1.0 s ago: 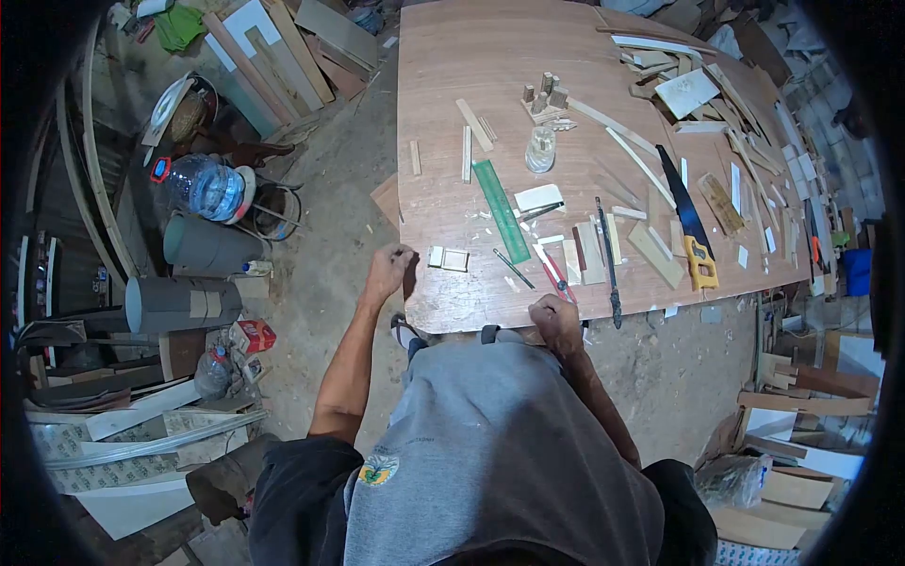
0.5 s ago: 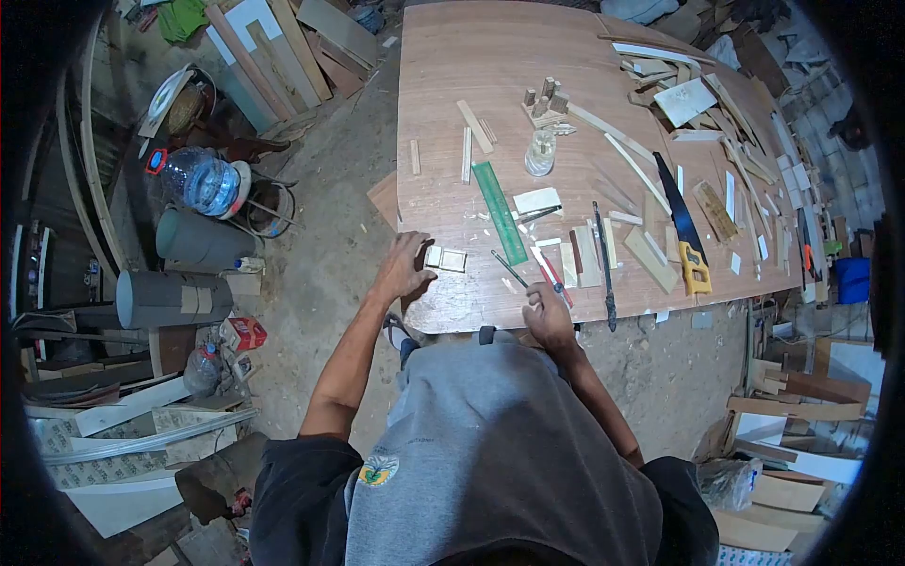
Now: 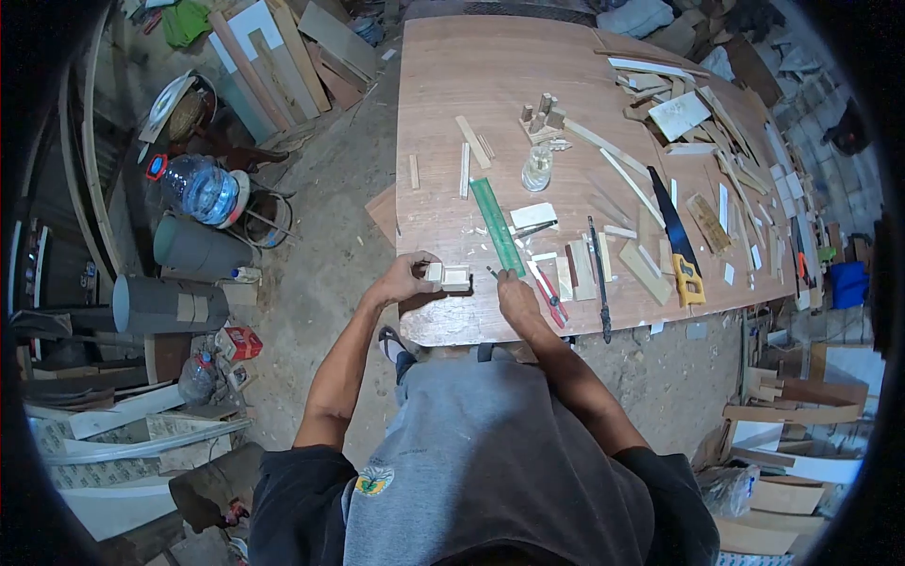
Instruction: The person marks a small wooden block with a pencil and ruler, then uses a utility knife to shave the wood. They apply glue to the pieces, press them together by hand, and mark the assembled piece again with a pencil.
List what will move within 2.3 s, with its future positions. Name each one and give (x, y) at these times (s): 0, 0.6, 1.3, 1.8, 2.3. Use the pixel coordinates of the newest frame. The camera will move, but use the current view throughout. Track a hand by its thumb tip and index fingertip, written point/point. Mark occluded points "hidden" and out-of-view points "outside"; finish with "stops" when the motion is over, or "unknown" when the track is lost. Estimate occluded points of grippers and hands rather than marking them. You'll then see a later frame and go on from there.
small wooden toy car body: (448, 276) (446, 273) (474, 278) (475, 283) (477, 288)
dark green pencil: (502, 283) (558, 257) (531, 260) (524, 274) (523, 280)
left hand: (433, 287)/(437, 266) (416, 272)/(452, 242) (439, 265)/(485, 243) (440, 267)/(482, 245) (442, 276)/(484, 251)
right hand: (505, 287)/(505, 280) (534, 255)/(524, 258) (504, 263)/(498, 256) (497, 271)/(492, 262) (495, 278)/(493, 269)

